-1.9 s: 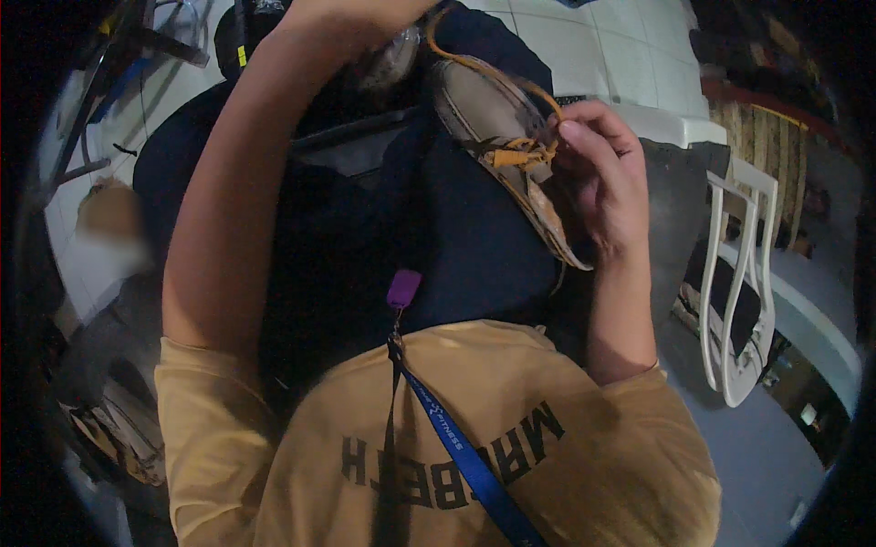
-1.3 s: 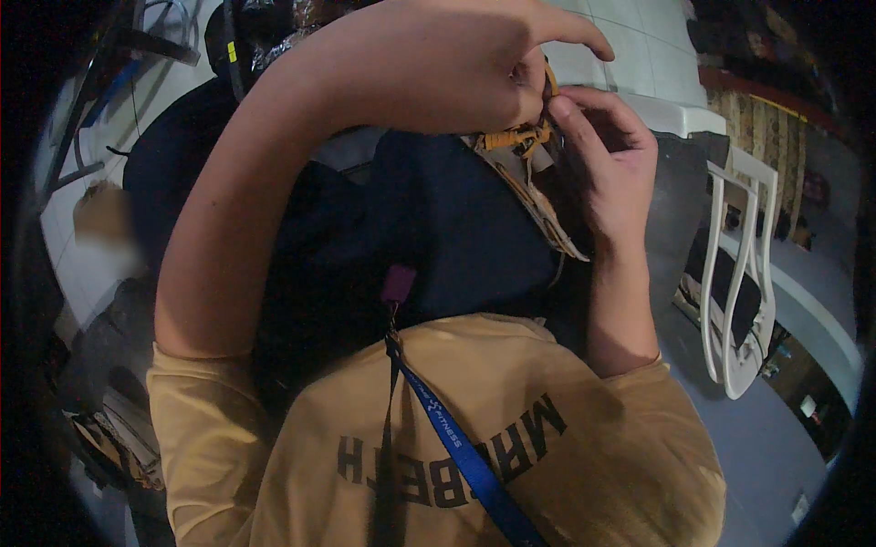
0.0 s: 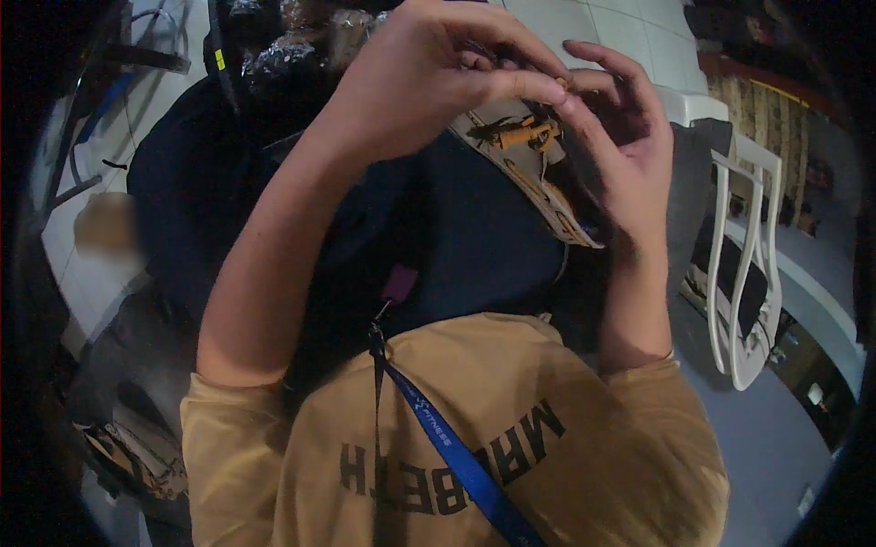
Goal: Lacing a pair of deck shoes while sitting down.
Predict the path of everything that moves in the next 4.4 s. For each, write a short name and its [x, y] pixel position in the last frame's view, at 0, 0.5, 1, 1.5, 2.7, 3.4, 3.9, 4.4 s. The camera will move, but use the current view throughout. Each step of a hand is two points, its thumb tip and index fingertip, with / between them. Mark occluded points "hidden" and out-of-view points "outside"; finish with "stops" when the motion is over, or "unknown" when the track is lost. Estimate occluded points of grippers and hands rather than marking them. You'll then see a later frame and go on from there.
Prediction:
left hand: [553, 83]/[554, 68] [568, 68]/[565, 55] [547, 67]/[541, 58] [547, 64]/[548, 57] [554, 64]/[548, 64] [553, 69]/[560, 54] [556, 78]/[558, 64] [548, 71]/[551, 63]
right hand: [561, 97]/[578, 45] [571, 105]/[576, 92] [547, 96]/[550, 77] [539, 115]/[539, 91] [548, 107]/[545, 85] [561, 112]/[563, 74] [592, 132]/[603, 65] [561, 180]/[546, 155]

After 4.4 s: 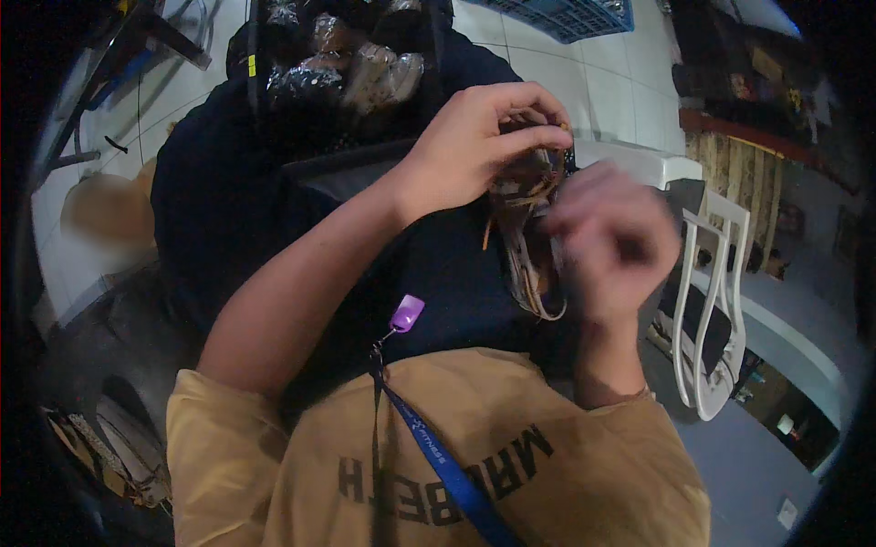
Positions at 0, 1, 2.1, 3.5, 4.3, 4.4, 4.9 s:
left hand: [558, 141]/[560, 134] [558, 173]/[567, 141] [540, 135]/[557, 86] [551, 142]/[528, 106] [542, 154]/[558, 112] [540, 153]/[557, 113] [542, 153]/[546, 122]
right hand: [567, 234]/[558, 214] [555, 177]/[559, 171] [556, 181]/[561, 170] [548, 165]/[561, 155] [556, 165]/[560, 148] stops

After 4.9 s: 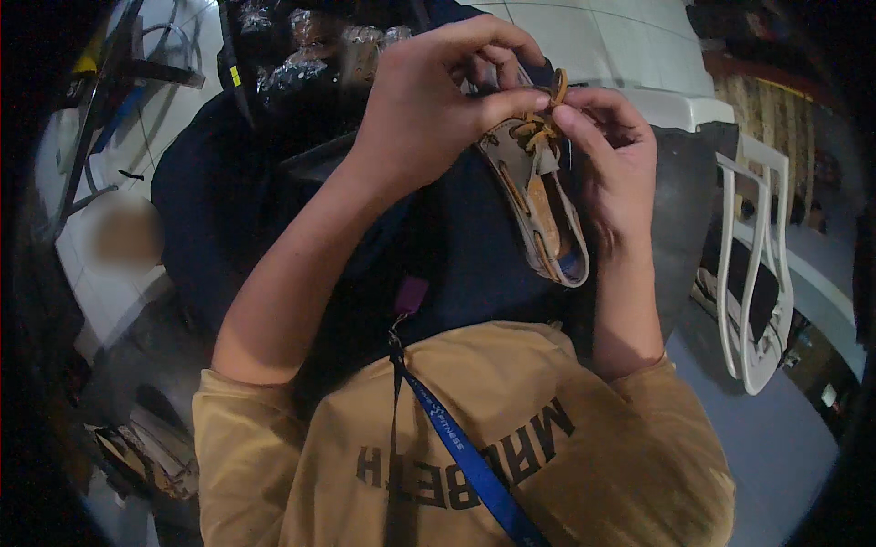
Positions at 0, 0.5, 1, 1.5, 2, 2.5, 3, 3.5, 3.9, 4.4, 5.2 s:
left hand: [534, 101]/[530, 66] [549, 103]/[537, 65] [542, 98]/[531, 69] [540, 100]/[536, 55] [529, 86]/[544, 59] [545, 99]/[540, 51] [540, 100]/[530, 60] [532, 94]/[529, 56] [534, 96]/[535, 56] [510, 73]/[507, 43] [533, 98]/[536, 57]

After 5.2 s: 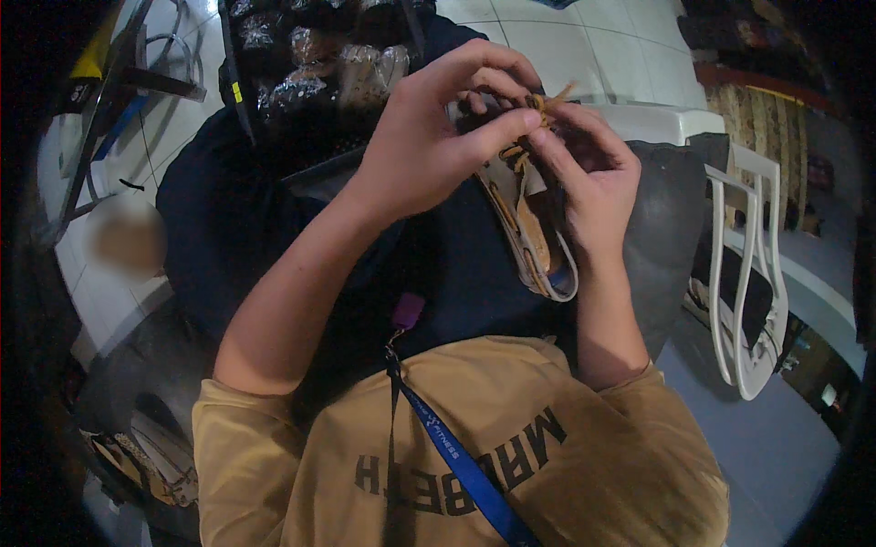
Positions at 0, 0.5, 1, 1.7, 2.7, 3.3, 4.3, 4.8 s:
left hand: [526, 119]/[529, 80] [532, 122]/[529, 75] [527, 111]/[526, 74] [534, 113]/[529, 68] [530, 108]/[525, 69] [535, 112]/[530, 69] [537, 128]/[542, 96] [534, 129]/[541, 97]
right hand: [535, 135]/[548, 106] [535, 134]/[549, 115] [540, 127]/[556, 105] [540, 129]/[555, 112] [532, 127]/[544, 97] [541, 128]/[553, 105] [555, 117]/[546, 99] [557, 116]/[551, 103]

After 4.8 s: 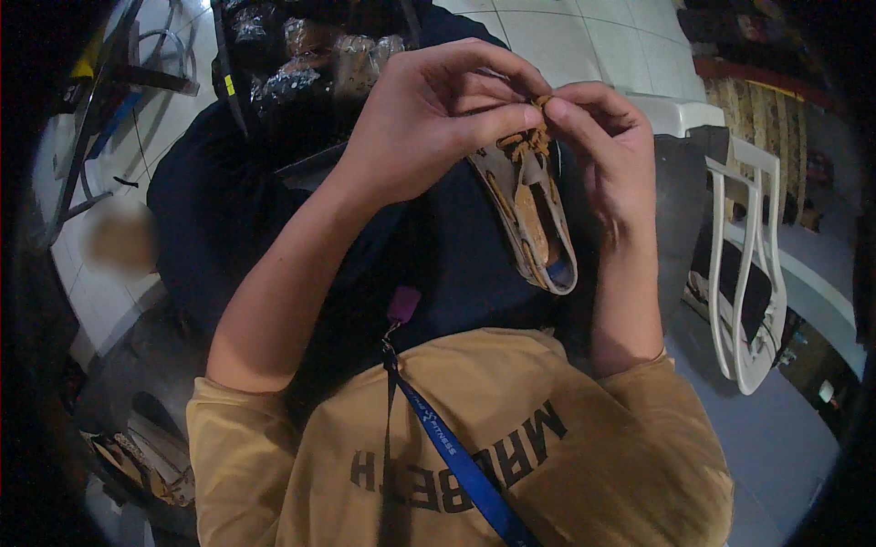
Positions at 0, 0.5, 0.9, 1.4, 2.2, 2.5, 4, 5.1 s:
left hand: [530, 118]/[537, 86] [529, 121]/[538, 97] [529, 128]/[542, 105] [526, 133]/[544, 113] [533, 109]/[538, 76] [505, 80]/[514, 58] [533, 139]/[531, 100] [530, 113]/[532, 91]
right hand: [553, 105]/[547, 91] [557, 112]/[554, 98] [563, 128]/[556, 117] [551, 125]/[555, 119] [551, 149]/[564, 101] [572, 130]/[582, 93] [546, 138]/[551, 117] [560, 112]/[580, 84]

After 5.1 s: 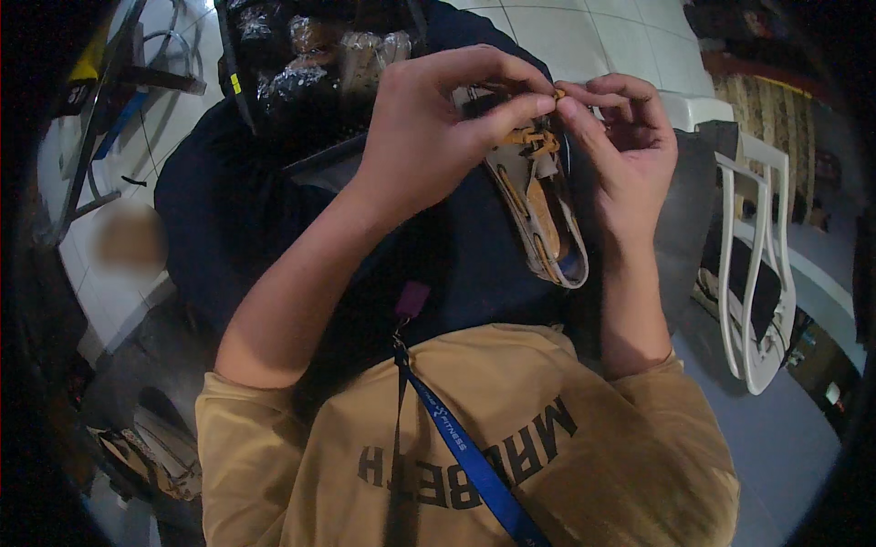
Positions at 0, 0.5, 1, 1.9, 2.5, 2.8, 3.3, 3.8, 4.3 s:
gray deck shoe with orange laces: [530, 171] [531, 175] [530, 175] [532, 169] [522, 170] [521, 174] [524, 168] [520, 165] [507, 159]
left hand: [535, 106]/[537, 85] [530, 115]/[535, 97] [526, 102]/[528, 88] [517, 114]/[553, 102] [517, 117]/[535, 98] [515, 114]/[539, 97] [526, 108]/[544, 55] [486, 79]/[496, 43] [418, 54]/[414, 28]
right hand: [566, 106]/[585, 77] [552, 113]/[568, 73] [551, 92]/[560, 52] [407, 409]/[357, 404] [555, 132]/[552, 120] [543, 134]/[535, 123] [552, 125]/[546, 113] [559, 124]/[548, 113] [606, 148]/[595, 135]

